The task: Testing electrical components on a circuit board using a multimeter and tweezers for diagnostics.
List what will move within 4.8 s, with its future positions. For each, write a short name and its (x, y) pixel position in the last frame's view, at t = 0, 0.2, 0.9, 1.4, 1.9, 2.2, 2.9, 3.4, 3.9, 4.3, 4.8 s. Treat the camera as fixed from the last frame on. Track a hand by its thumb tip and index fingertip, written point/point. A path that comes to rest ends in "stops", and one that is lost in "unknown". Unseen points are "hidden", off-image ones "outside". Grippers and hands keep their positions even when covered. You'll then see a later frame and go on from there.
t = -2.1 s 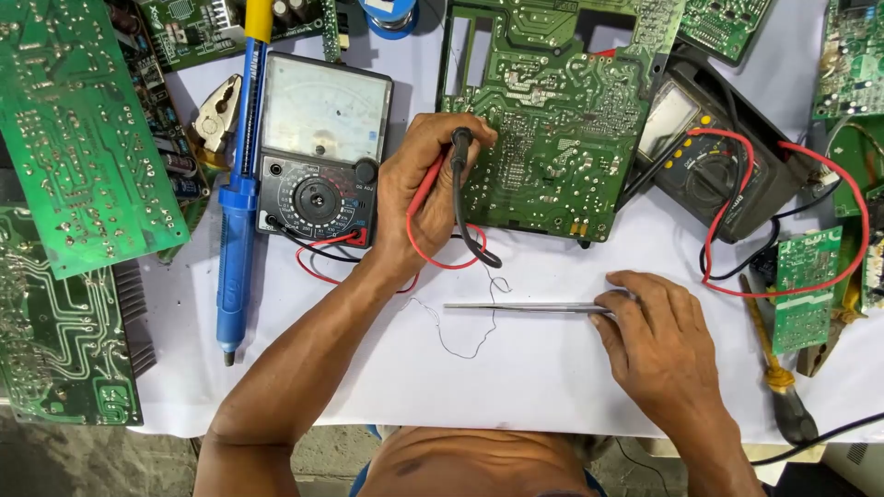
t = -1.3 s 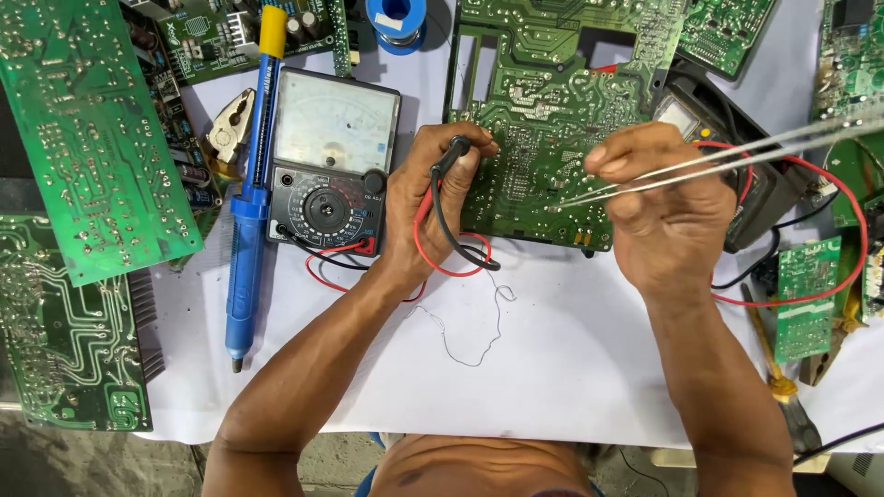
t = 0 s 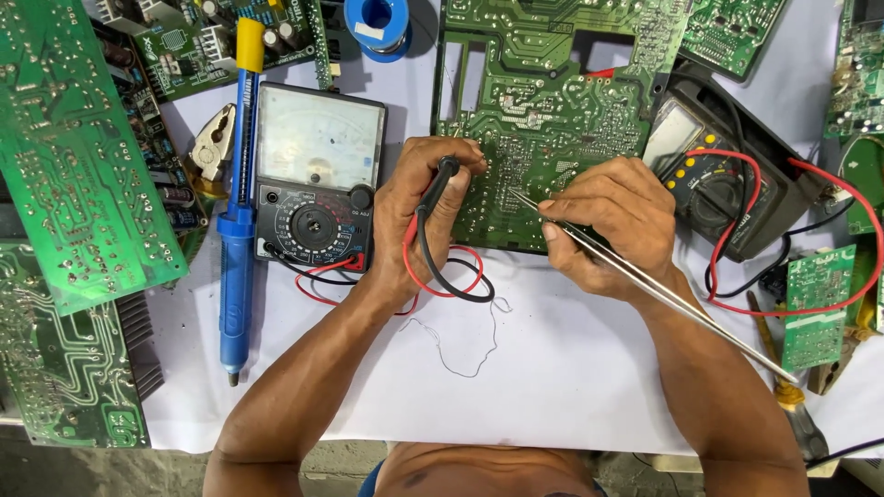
long metal tweezers: (655, 287) (651, 289) (642, 282) (632, 279) (630, 278) (632, 279) (628, 278) (632, 282) (636, 284) (641, 286) (632, 281)
red and black multimeter probes: (437, 186) (435, 187) (427, 179) (428, 184) (407, 214) stops

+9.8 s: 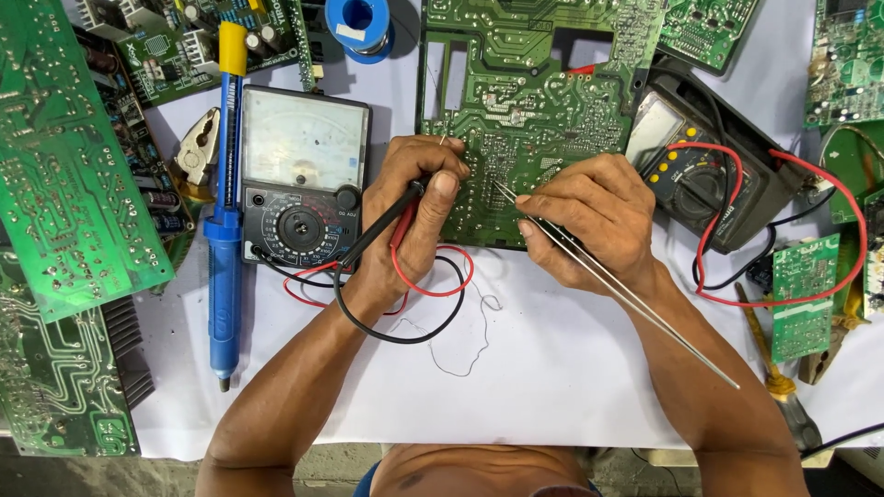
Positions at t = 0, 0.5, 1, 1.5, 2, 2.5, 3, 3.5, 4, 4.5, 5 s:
long metal tweezers: (617, 284) (616, 285) (601, 282) (598, 282) (597, 282) (601, 282) (600, 281) (606, 282) stops

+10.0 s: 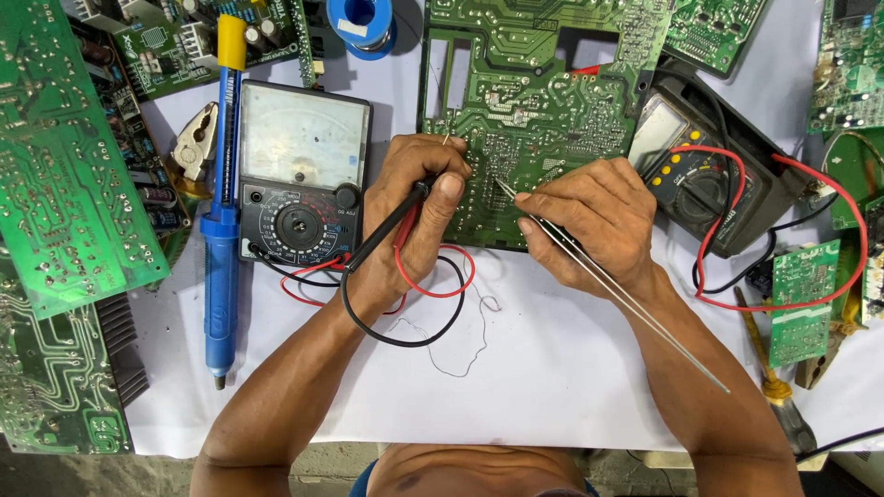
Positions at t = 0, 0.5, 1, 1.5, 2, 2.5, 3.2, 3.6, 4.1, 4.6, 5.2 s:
right hand: (521, 211)/(519, 202) (522, 211)/(519, 203) (522, 211)/(520, 205) (524, 209)/(521, 203) (529, 212)/(527, 206) (532, 207)/(530, 201) (536, 201)/(535, 192) (533, 207)/(531, 198) (534, 200)/(533, 192) (541, 190)/(538, 179) (538, 192)/(540, 182)

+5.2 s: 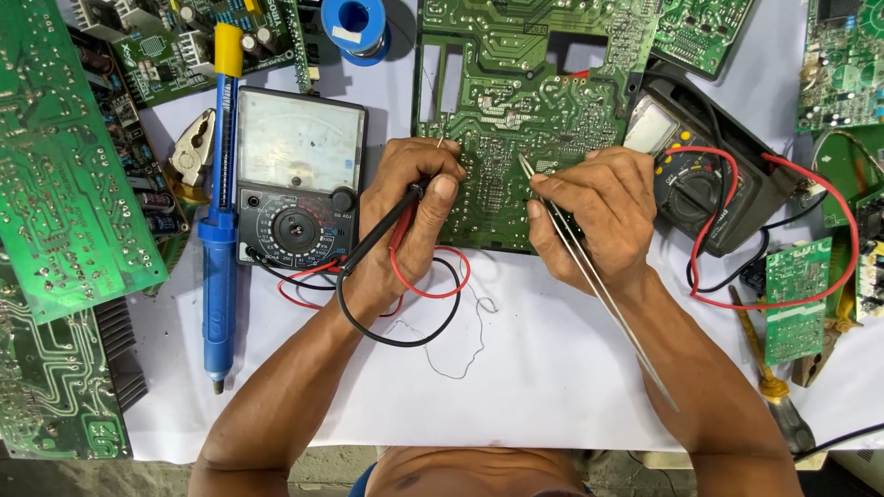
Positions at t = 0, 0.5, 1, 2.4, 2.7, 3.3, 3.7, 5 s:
long metal tweezers: (599, 283) (590, 275) (579, 277) (598, 271) (599, 273) (606, 282) (620, 283) (561, 288)
right hand: (532, 194)/(533, 183) (523, 193)/(523, 180) (519, 199)/(518, 186) (519, 201)/(514, 190) (518, 203)/(513, 192) (516, 214)/(514, 206) (519, 217)/(518, 211) (574, 321)/(593, 307)

